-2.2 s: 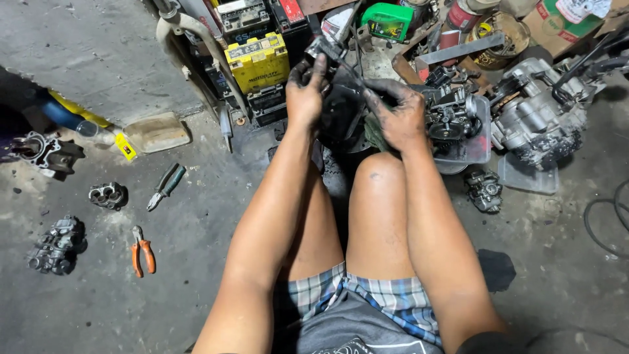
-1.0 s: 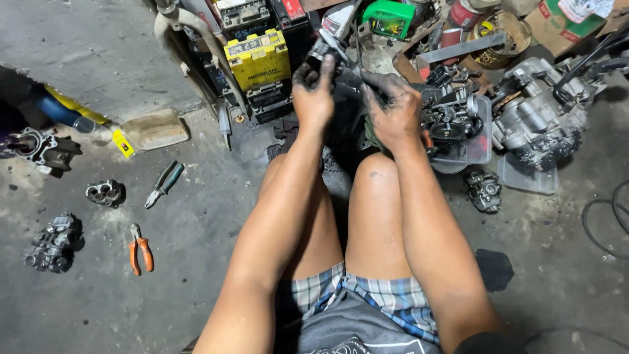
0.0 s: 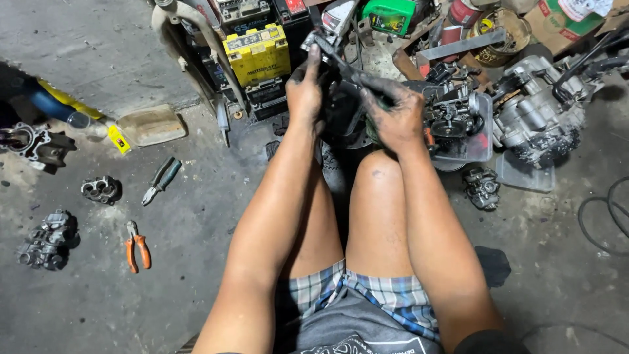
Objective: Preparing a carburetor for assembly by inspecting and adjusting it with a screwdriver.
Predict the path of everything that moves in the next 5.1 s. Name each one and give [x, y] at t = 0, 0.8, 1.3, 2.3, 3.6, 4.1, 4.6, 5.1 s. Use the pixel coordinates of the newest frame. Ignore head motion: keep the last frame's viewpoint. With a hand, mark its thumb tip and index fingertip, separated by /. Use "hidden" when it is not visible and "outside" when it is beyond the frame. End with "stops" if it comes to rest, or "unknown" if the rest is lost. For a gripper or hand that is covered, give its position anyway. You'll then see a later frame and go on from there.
small metal carburetor part: [320, 49] [309, 49] [319, 52] [315, 61] [323, 59] [324, 65] [318, 63] [310, 58]
grimy toothbrush: [356, 77] [361, 81] [361, 111] [352, 86] [367, 104] [384, 70] [365, 82] [366, 101]
left hand: [312, 51]/[322, 65] [295, 52]/[312, 61] [294, 52]/[317, 61] [291, 56]/[313, 62] [293, 50]/[307, 53] [302, 47]/[320, 46] [294, 61]/[308, 56] [285, 57]/[305, 48]
right hand: [366, 96]/[364, 80] [373, 97]/[371, 83] [370, 118]/[372, 111] [366, 98]/[366, 83] [380, 113]/[382, 95] [387, 88]/[391, 79] [375, 98]/[379, 90] [376, 112]/[377, 102]

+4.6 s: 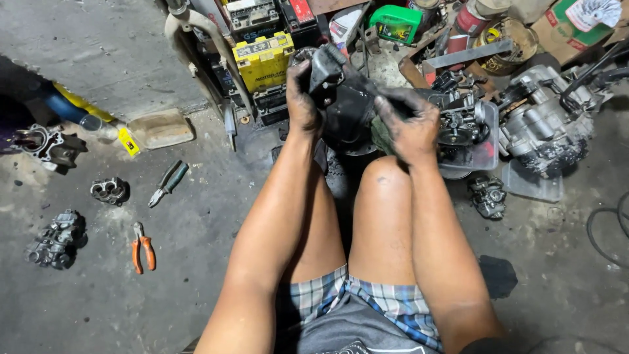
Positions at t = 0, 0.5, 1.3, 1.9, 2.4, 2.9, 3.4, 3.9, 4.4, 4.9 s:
small metal carburetor part: [322, 69] [315, 64] [322, 61] [330, 72] [335, 71] [339, 80] [335, 88] [337, 92] [331, 95] [335, 99]
grimy toothbrush: [369, 87] [370, 106] [369, 79] [372, 88] [368, 108] [368, 111] [373, 116] [370, 120] [371, 110] [380, 107]
left hand: [299, 67]/[313, 62] [291, 63]/[310, 54] [342, 77]/[309, 48] [345, 86]/[316, 54] [355, 83]/[323, 57] [360, 90]/[330, 70] [355, 93]/[326, 76] [352, 97]/[330, 80] [349, 102]/[327, 82] [350, 107]/[330, 87]
right hand: [379, 103]/[383, 94] [380, 116]/[381, 107] [381, 102]/[382, 88] [383, 104]/[384, 94] [375, 117]/[379, 116] [372, 118]/[374, 110] [379, 123]/[385, 117] [370, 124]/[376, 117] [383, 121]/[391, 119] [387, 118]/[387, 115]

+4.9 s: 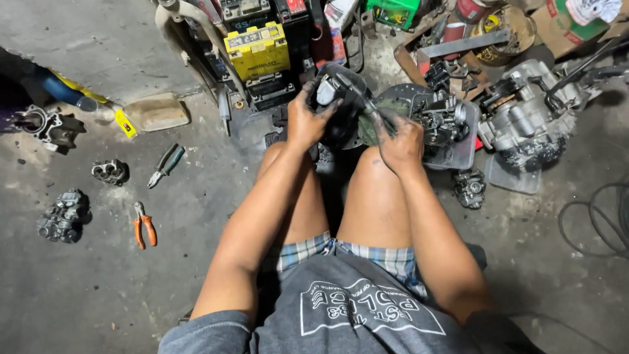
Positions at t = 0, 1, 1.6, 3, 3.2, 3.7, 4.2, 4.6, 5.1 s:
small metal carburetor part: [327, 92] [324, 87] [318, 84] [320, 78] [320, 81] [317, 77] [320, 80] stops
grimy toothbrush: [370, 104] [363, 106] [363, 114] [368, 89] [358, 98] [363, 102] [368, 97] [369, 98] [370, 91]
left hand: [342, 101]/[323, 80] [338, 98]/[320, 78] [332, 92]/[308, 70] [333, 89]/[302, 66] [332, 91]/[304, 69] [327, 91]/[302, 73] [328, 95]/[301, 74] [330, 90]/[303, 72] [331, 91]/[314, 70]

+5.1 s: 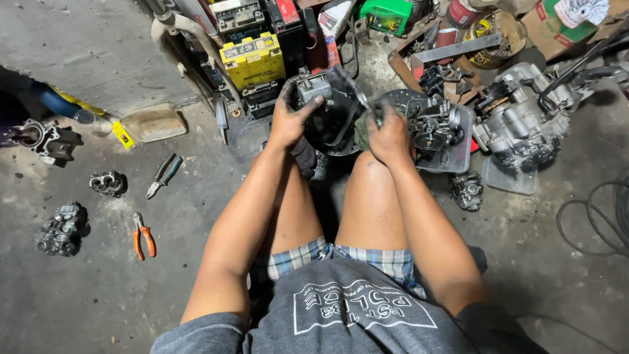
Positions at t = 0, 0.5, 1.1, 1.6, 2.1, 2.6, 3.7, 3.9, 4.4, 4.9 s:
grimy toothbrush: [361, 97] [362, 102] [354, 105] [352, 106] [355, 106] [360, 114] [354, 111] [364, 105] [356, 105] [357, 108]
left hand: [323, 98]/[306, 78] [325, 100]/[309, 77] [323, 97]/[308, 78] [302, 85]/[297, 75] [308, 90]/[299, 80] [330, 109]/[305, 85] stops
right hand: [372, 115]/[371, 110] [367, 114]/[367, 112] [362, 116]/[362, 113] [359, 117]/[361, 114] [362, 119]/[364, 117] [365, 122]/[370, 117] [364, 116]/[365, 116] [370, 115]/[370, 115] [365, 115]/[366, 114] [365, 116]/[366, 116]

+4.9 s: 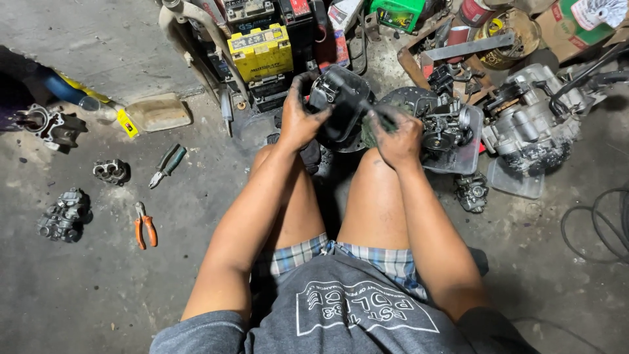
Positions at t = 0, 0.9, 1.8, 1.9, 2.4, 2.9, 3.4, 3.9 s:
small metal carburetor part: [323, 92] [315, 83] [315, 82] [311, 78] [316, 78] [324, 81] stops
grimy toothbrush: [365, 103] [375, 94] [353, 110] [355, 109] [356, 107] [375, 93] [358, 106] [366, 97]
left hand: [334, 106]/[314, 75] [324, 101]/[303, 76] [322, 102]/[303, 76] [321, 99]/[299, 75] [324, 100]/[305, 75] [322, 102]/[308, 76] [324, 105]/[313, 76] [321, 105]/[308, 78]

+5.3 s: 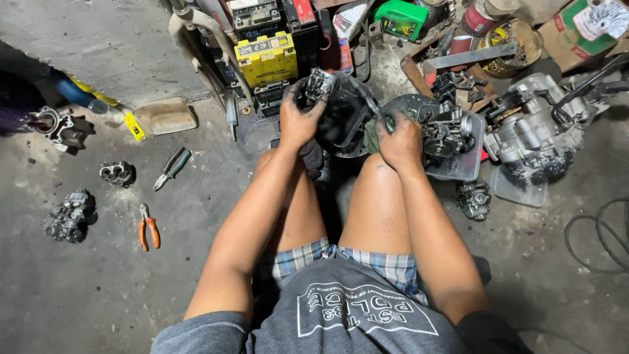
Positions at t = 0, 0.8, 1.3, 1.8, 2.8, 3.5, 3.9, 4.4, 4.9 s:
small metal carburetor part: [317, 86] [329, 93] [325, 94] [319, 91] [311, 85] [306, 78] [311, 81] [316, 85] [322, 87]
grimy toothbrush: [374, 106] [372, 104] [365, 107] [362, 121] [356, 112] [365, 107] [369, 99] [372, 99] [365, 118]
left hand: [329, 99]/[309, 85] [332, 110]/[316, 84] [332, 112]/[315, 85] [326, 103]/[309, 81] [304, 86]/[300, 83] [311, 93]/[296, 63] [321, 100]/[303, 66] [327, 100]/[307, 67] [315, 85]/[308, 75]
right hand: [381, 123]/[382, 118] [380, 119]/[378, 114] [378, 118]/[378, 114] [374, 130]/[378, 126] [366, 126]/[367, 120] [372, 123]/[374, 115] [379, 119]/[383, 109] [380, 117]/[380, 111] [372, 126]/[375, 121]

